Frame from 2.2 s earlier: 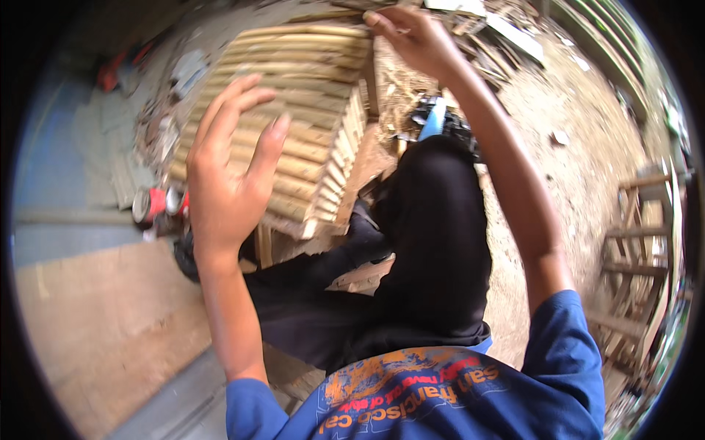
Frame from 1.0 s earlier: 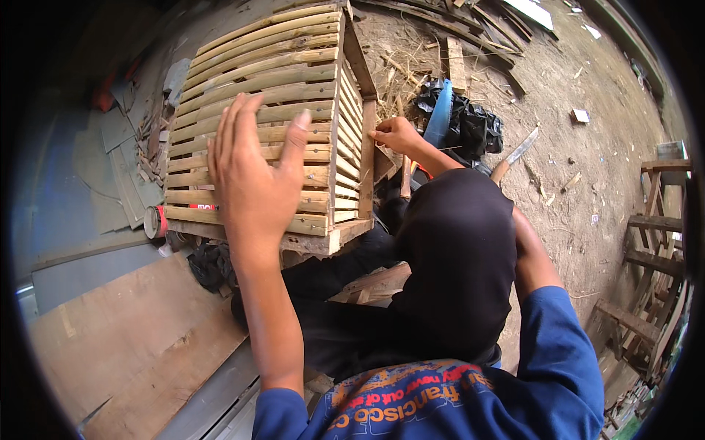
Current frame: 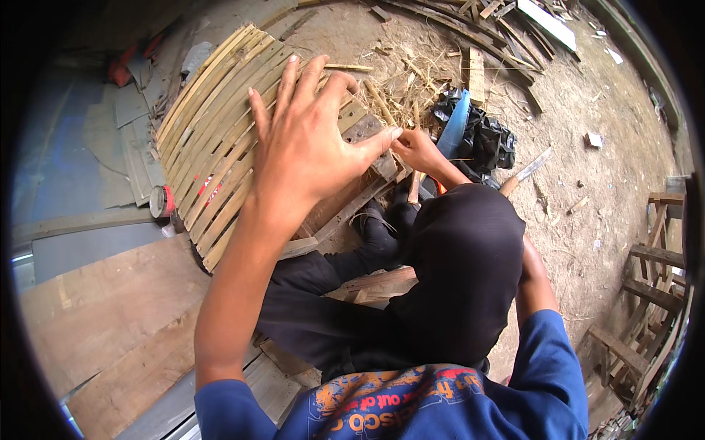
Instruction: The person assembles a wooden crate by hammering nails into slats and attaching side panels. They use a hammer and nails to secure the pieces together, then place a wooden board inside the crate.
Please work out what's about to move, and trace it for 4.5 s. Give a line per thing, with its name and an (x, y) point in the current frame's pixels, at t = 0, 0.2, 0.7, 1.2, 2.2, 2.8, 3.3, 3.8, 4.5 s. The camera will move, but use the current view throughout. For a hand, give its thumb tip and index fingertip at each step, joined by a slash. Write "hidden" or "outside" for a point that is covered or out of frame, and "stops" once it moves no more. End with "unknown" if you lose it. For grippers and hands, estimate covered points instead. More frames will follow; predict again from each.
slatted wooden crate: (270, 154) (269, 150) (281, 150) (305, 142) (302, 132) (260, 153) (226, 160) stops
large black plastic bag of nails: hidden hidden hidden hidden hidden (191, 267) (191, 267) (184, 264) (184, 330)
left hand: (381, 132)/(339, 79) (389, 120)/(334, 67) (372, 138)/(355, 70) (402, 119)/(390, 100) (403, 142)/(397, 111) (219, 145)/(219, 114) (271, 242)/(252, 238) (220, 244)/(221, 242) (287, 296)/(286, 288)
right hand: (387, 143)/(392, 146) (390, 144)/(393, 144) (441, 152)/(434, 155) (488, 189)/(488, 190) (452, 193)/(459, 184) (512, 109)/(502, 102) (329, 335)/(318, 312) (349, 317)/(350, 296) (254, 266)/(268, 262)

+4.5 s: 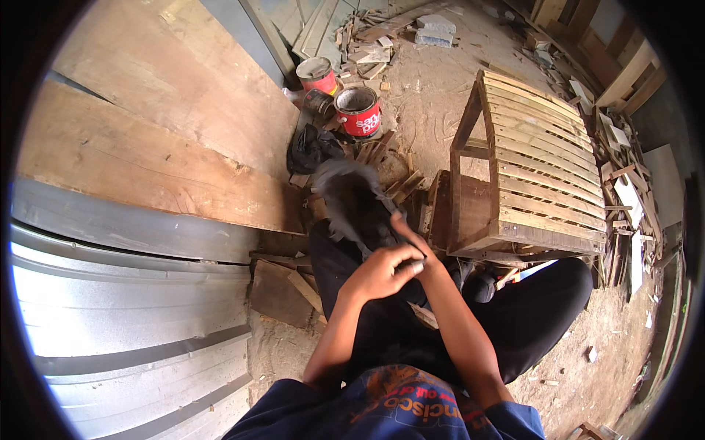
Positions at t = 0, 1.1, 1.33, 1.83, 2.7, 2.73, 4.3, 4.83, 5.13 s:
large black plastic bag of nails: (355, 203) (591, 374) (565, 408) (528, 393) (515, 372) (513, 373) (580, 365) (577, 368) (567, 366)
left hand: (417, 268)/(418, 262) (647, 341)/(654, 345) (588, 381)/(593, 374) (519, 350)/(518, 342) (516, 331)/(529, 320) (513, 335)/(528, 320) (579, 359)/(577, 319) (562, 330)/(572, 337) (552, 315)/(555, 314)
right hand: (399, 217)/(387, 221) (606, 428)/(609, 413) outside/(576, 433) (525, 393)/(531, 392) (471, 351)/(485, 350) (474, 352)/(484, 352) (560, 375)/(562, 368) (567, 376)/(567, 373) (557, 366)/(555, 364)

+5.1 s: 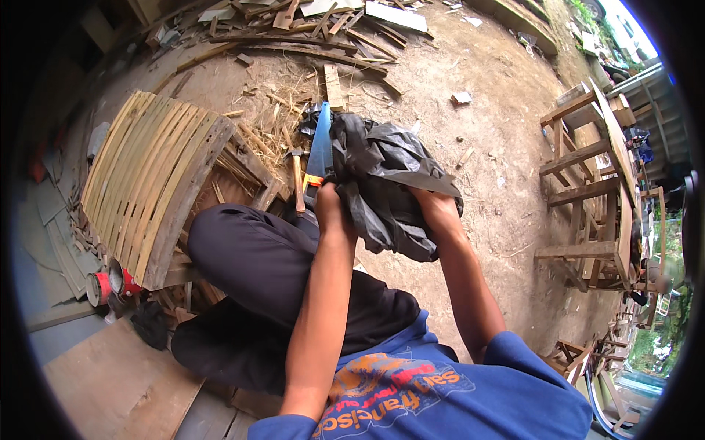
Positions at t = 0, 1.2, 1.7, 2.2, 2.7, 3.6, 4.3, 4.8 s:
small metal nail: hidden hidden hidden hidden hidden hidden (373, 188) (400, 164)
left hand: (333, 175)/(339, 166) (399, 192)/(388, 186) (365, 202)/(376, 184) (348, 184)/(370, 177) (348, 180)/(369, 170) (347, 174)/(372, 170) (353, 171)/(380, 169) (351, 170)/(377, 166)
right hand: (406, 182)/(409, 178) (413, 182)/(414, 178) (420, 175)/(431, 168) (407, 197)/(407, 181) (405, 193)/(409, 179) (422, 209)/(395, 194) (387, 195)/(390, 180) (407, 165)/(408, 166)

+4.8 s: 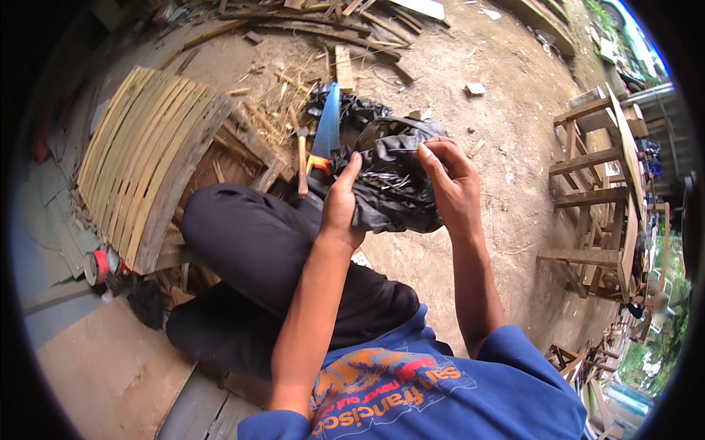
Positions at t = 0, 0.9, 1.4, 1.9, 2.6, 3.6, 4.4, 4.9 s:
slatted wooden crate: (165, 167) (165, 167) (165, 167) (165, 167) (165, 167) (170, 173) (171, 183) (162, 171)
large black plastic bag of nails: (397, 178) (428, 202) (398, 217) (395, 214) (395, 214) hidden hidden hidden
claw hammer with wooden handle: (302, 161) (302, 161) (302, 161) (301, 158) (301, 154) (314, 54) (291, 58) (265, 34)
small metal nail: (410, 151) hidden hidden (353, 105) (210, 75) (203, 118) (214, 112) (221, 108)
left hand: (357, 154)/(385, 151) (404, 171)/(393, 171) (405, 213)/(403, 203) (350, 122)/(346, 115) (209, 88)/(211, 79) (208, 126)/(208, 107) (215, 137)/(214, 124) (215, 123)/(218, 102)
right hand: (417, 153)/(417, 154) (478, 200)/(469, 206) (419, 216)/(420, 218) (383, 172)/(380, 173) (299, 178)/(319, 169) (361, 92)/(348, 89) (297, 99)/(299, 105) (322, 110)/(321, 109)

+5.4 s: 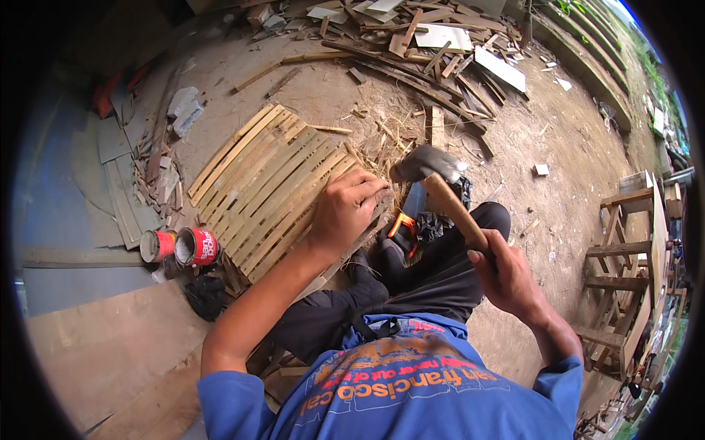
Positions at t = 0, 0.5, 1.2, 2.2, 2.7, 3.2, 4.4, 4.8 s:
claw hammer with wooden handle: (449, 203) (440, 207) (439, 199) (433, 203) (440, 191) (437, 196) (428, 201) (427, 204)
left hand: (384, 196)/(382, 184) (386, 191)/(385, 185) (386, 193)/(381, 188) (379, 196)/(379, 185) (379, 197)/(381, 188) (384, 197)/(383, 189) (351, 225)/(359, 174) (353, 226)/(360, 176)

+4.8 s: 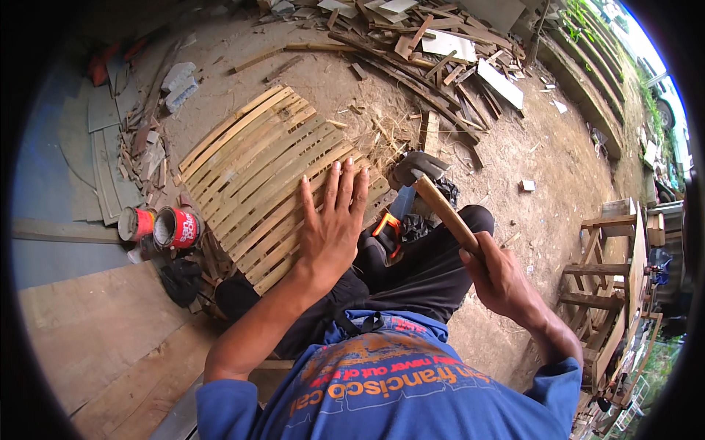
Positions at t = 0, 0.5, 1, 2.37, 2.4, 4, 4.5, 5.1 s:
claw hammer with wooden handle: (443, 207) (482, 180) (465, 194) (469, 207) (464, 211) (437, 206) (483, 213) (435, 235)
right hand: (463, 258)/(468, 245) (481, 246)/(484, 233) (470, 252)/(476, 241) (466, 259)/(474, 252) (464, 260)/(472, 253) (459, 248)/(459, 254) (479, 258)/(478, 266) (449, 265)/(458, 273)

